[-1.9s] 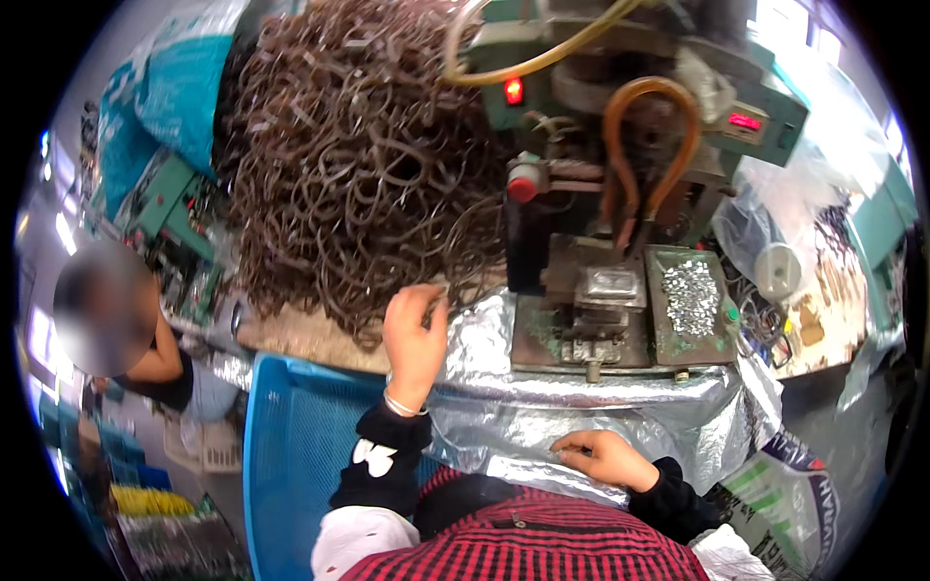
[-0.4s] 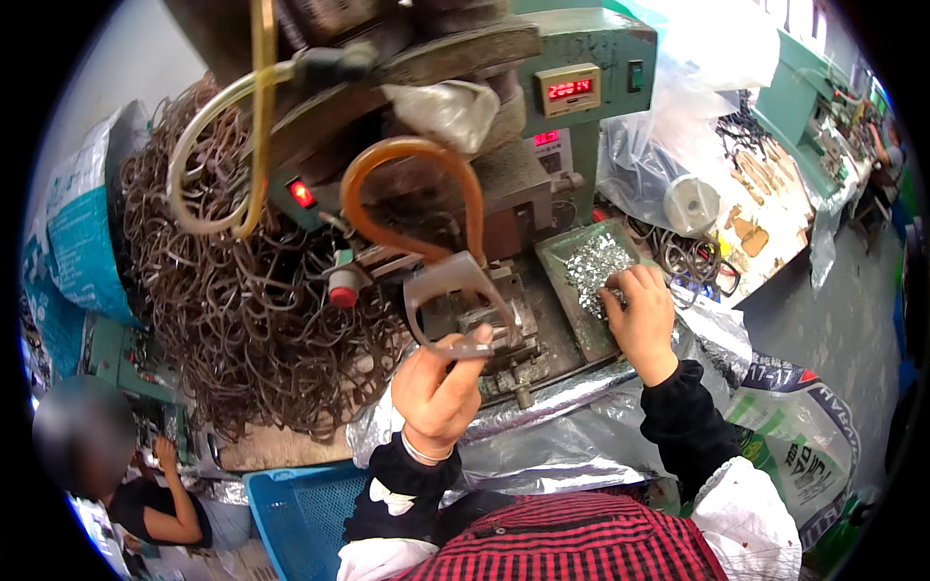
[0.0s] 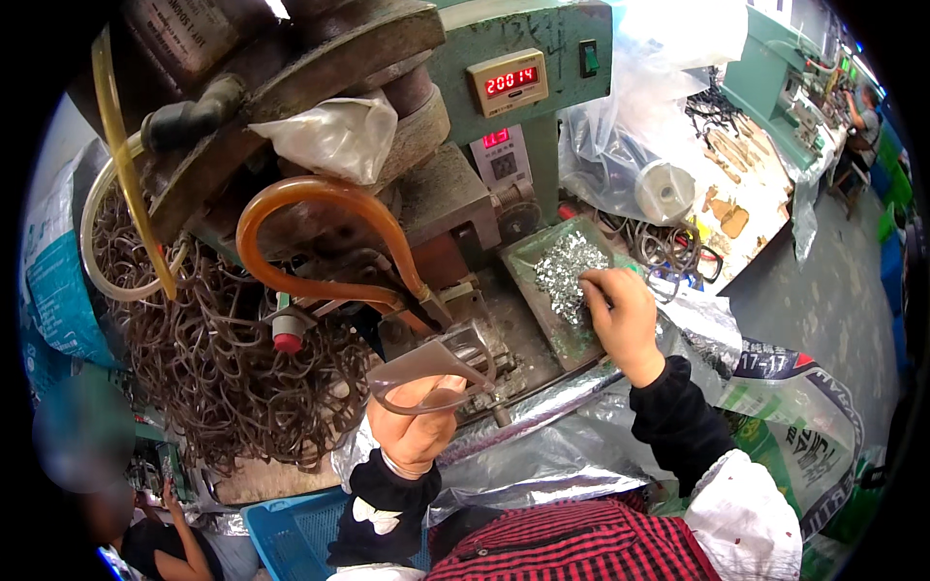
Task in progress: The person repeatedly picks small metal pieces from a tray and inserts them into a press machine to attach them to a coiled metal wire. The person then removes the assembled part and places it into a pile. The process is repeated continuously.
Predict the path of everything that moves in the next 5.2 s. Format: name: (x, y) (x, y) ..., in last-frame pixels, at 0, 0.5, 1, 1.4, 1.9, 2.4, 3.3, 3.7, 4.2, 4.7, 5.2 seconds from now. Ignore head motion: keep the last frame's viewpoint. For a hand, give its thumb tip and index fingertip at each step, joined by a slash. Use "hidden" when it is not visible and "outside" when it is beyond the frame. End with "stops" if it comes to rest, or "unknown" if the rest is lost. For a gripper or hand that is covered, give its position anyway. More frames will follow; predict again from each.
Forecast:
brown plastic eyeglass frame: (430, 376) (457, 360) (436, 368) (436, 368) (436, 368) hidden hidden hidden hidden hidden hidden
brown plastic eyeglass frame: hidden hidden hidden hidden (300, 369) (252, 319) (443, 360) stops
brown plastic eyeglass frame: hidden hidden hidden hidden hidden hidden hidden hidden hidden (289, 338) (251, 326)
left hand: (443, 386)/(465, 381) (453, 394)/(460, 379) (210, 395)/(196, 387) (191, 308)/(192, 315) (319, 395)/(300, 375) (290, 355)/(262, 335) (450, 395)/(452, 377) (194, 455)/(187, 448) (166, 362)/(164, 360) (313, 378)/(304, 361) (283, 359)/(252, 324)
right hand: (588, 287)/(590, 281) (566, 284)/(562, 275) (591, 293)/(589, 284) (582, 307)/(579, 298) (479, 313)/(479, 273) (461, 335)/(460, 273) (596, 261)/(593, 249) (604, 293)/(598, 282) (614, 304)/(615, 294) (507, 303)/(503, 278) (454, 329)/(456, 273)

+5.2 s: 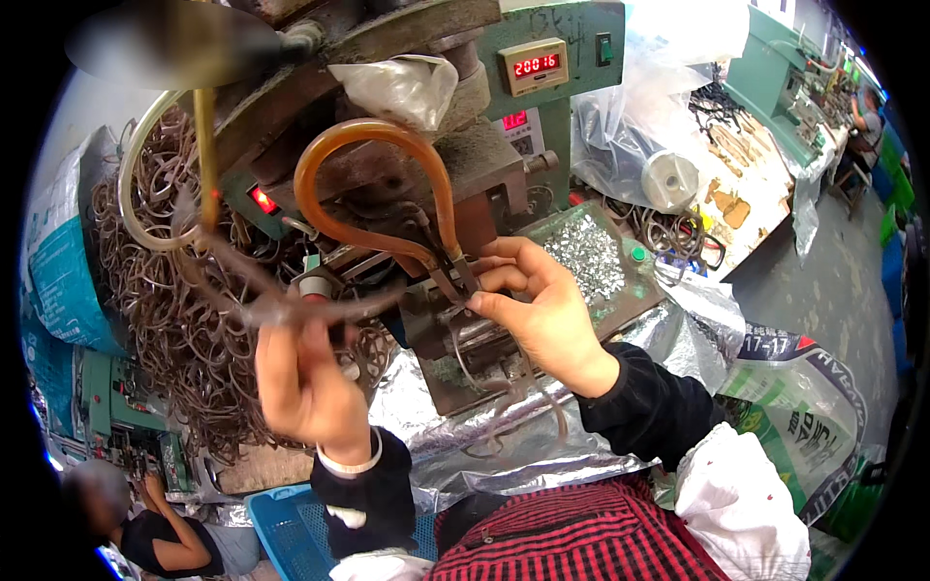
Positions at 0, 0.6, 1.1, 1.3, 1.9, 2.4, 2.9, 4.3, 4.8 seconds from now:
brown plastic eyeglass frame: (276, 290) (448, 331) (488, 305) (477, 318) (477, 318) (477, 318) (477, 318) hidden hidden
brown plastic eyeglass frame: hidden hidden hidden hidden hidden (354, 371) (265, 361) (546, 290) (542, 293)
left hand: (305, 328)/(275, 292) (459, 354)/(478, 341) (470, 360)/(483, 341) (473, 411)/(462, 393) (278, 353)/(274, 355) (350, 386)/(308, 351) (309, 365)/(279, 349) (480, 371)/(482, 341) (262, 309)/(261, 316)
right hand: (475, 302)/(476, 249) (587, 268)/(590, 263) (592, 263)/(596, 256) (606, 250)/(606, 243) (593, 275)/(591, 267) (529, 290)/(527, 253) (472, 307)/(474, 250) (595, 249)/(594, 240) (578, 257)/(577, 247)

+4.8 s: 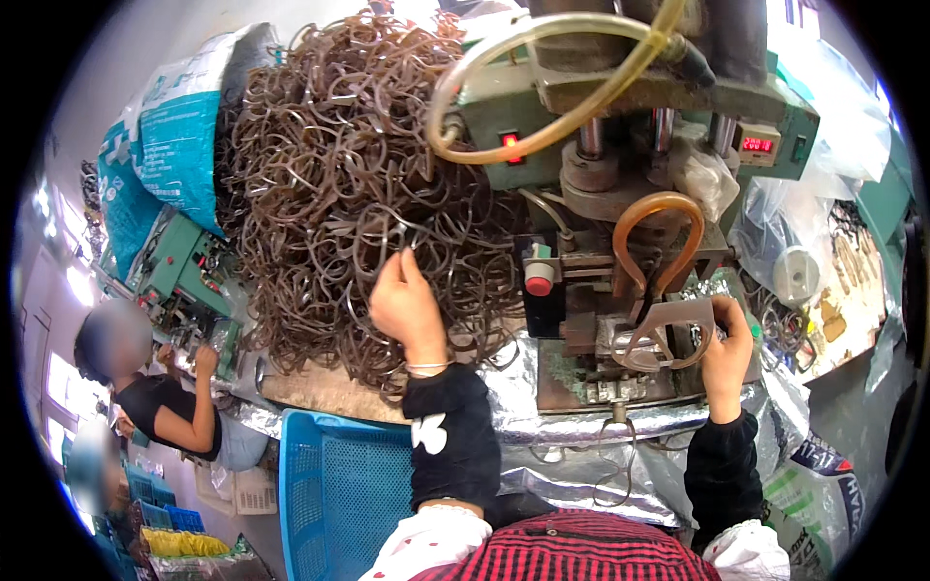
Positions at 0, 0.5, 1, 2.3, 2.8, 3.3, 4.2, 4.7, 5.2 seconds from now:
brown plastic eyeglass frame: (389, 240) (396, 217) (417, 249) (626, 333) (675, 325) (675, 325) (675, 325) hidden hidden
brown plastic eyeglass frame: hidden hidden hidden hidden hidden (486, 382) (408, 272) (604, 324) (592, 337)
left hand: (406, 250)/(399, 256) (368, 240)/(367, 220) (382, 273)/(370, 244) (592, 362)/(617, 362) (271, 378)/(262, 357) (507, 408)/(485, 410) (417, 312)/(402, 288) (593, 358)/(625, 353) (591, 360)/(619, 360)
right hand: (707, 315)/(709, 305) (681, 344)/(684, 323) (636, 320)/(649, 275) (728, 312)/(731, 308) (740, 347)/(740, 337) (739, 356)/(742, 348) (633, 322)/(647, 274) (705, 332)/(711, 326) (704, 325)/(715, 316)

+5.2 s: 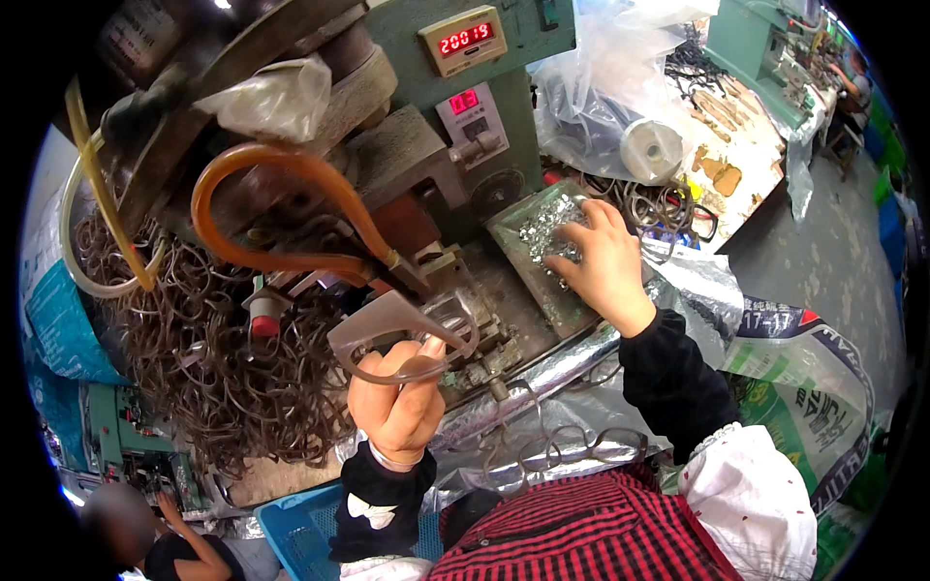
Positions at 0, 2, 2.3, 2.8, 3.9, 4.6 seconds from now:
brown plastic eyeglass frame: hidden (261, 346) (409, 335) (412, 332) (522, 280) (522, 280)
left hand: (420, 358)/(438, 352) (301, 376)/(275, 352) (416, 363)/(433, 356) (422, 365)/(436, 355) (469, 541)/(473, 538) (342, 371)/(340, 364)
right hand: (561, 251)/(569, 237) (461, 338)/(447, 255) (573, 258)/(576, 249) (564, 254)/(568, 244) (580, 254)/(574, 243) (441, 305)/(437, 249)

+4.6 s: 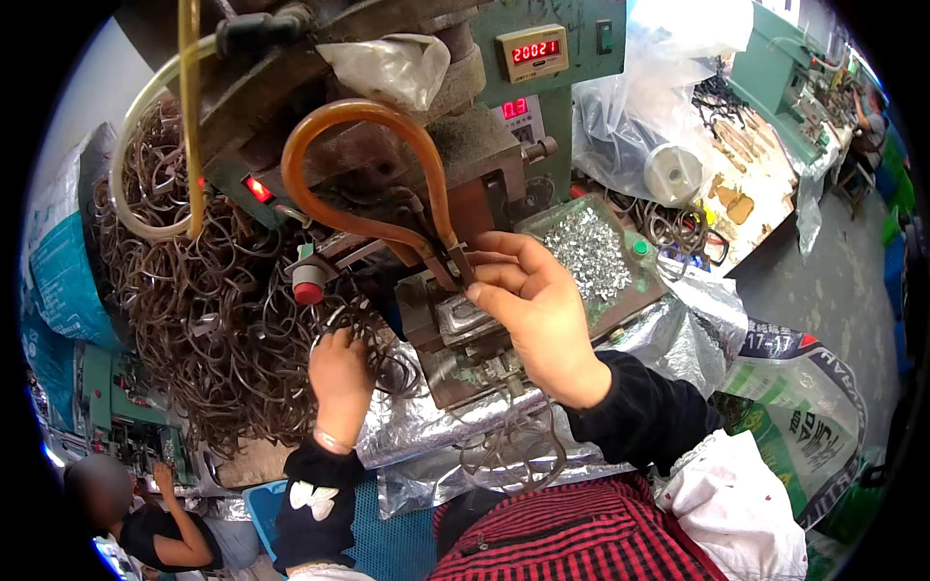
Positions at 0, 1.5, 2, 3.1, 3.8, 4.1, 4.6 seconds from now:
brown plastic eyeglass frame: (356, 331) (533, 285) (533, 285) hidden hidden hidden hidden
brown plastic eyeglass frame: hidden hidden hidden (287, 305) (443, 325) (462, 312) (462, 312)
left hand: (356, 358)/(356, 350) (414, 439)/(400, 431) (299, 310)/(301, 296) (345, 340)/(343, 315) (460, 347)/(479, 334) (391, 392)/(392, 368) (389, 406)/(375, 367)
right hand: (478, 297)/(477, 243) (599, 244)/(591, 229) (580, 248)/(576, 237) (504, 310)/(493, 249) (586, 240)/(590, 239) (565, 245)/(566, 234) (574, 245)/(574, 235)

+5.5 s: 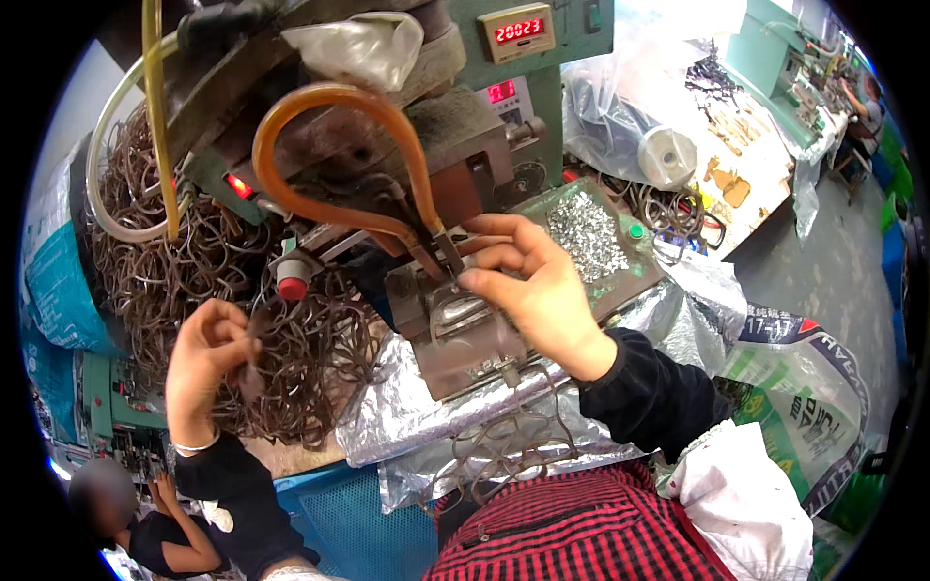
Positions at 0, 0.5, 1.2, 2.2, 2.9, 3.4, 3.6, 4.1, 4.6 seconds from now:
brown plastic eyeglass frame: (259, 349) (413, 280) (426, 320) (450, 305) (450, 305) hidden hidden hidden hidden
brown plastic eyeglass frame: hidden hidden hidden hidden (375, 388) (268, 305) (420, 279) (433, 300) (529, 276)
left hand: (253, 349)/(246, 326) (426, 353)/(436, 322) (432, 340)/(456, 329) (506, 497)/(525, 487) (376, 414)/(370, 396) (313, 334)/(283, 302) (427, 340)/(440, 313) (444, 332)/(465, 321) (276, 420)/(256, 398)
right hand: (470, 278)/(472, 224) (580, 252)/(584, 234) (608, 210)/(610, 203) (639, 259)/(638, 250) (483, 275)/(485, 237) (475, 307)/(470, 242) (555, 268)/(549, 239) (576, 242)/(589, 231) (596, 236)/(599, 228)

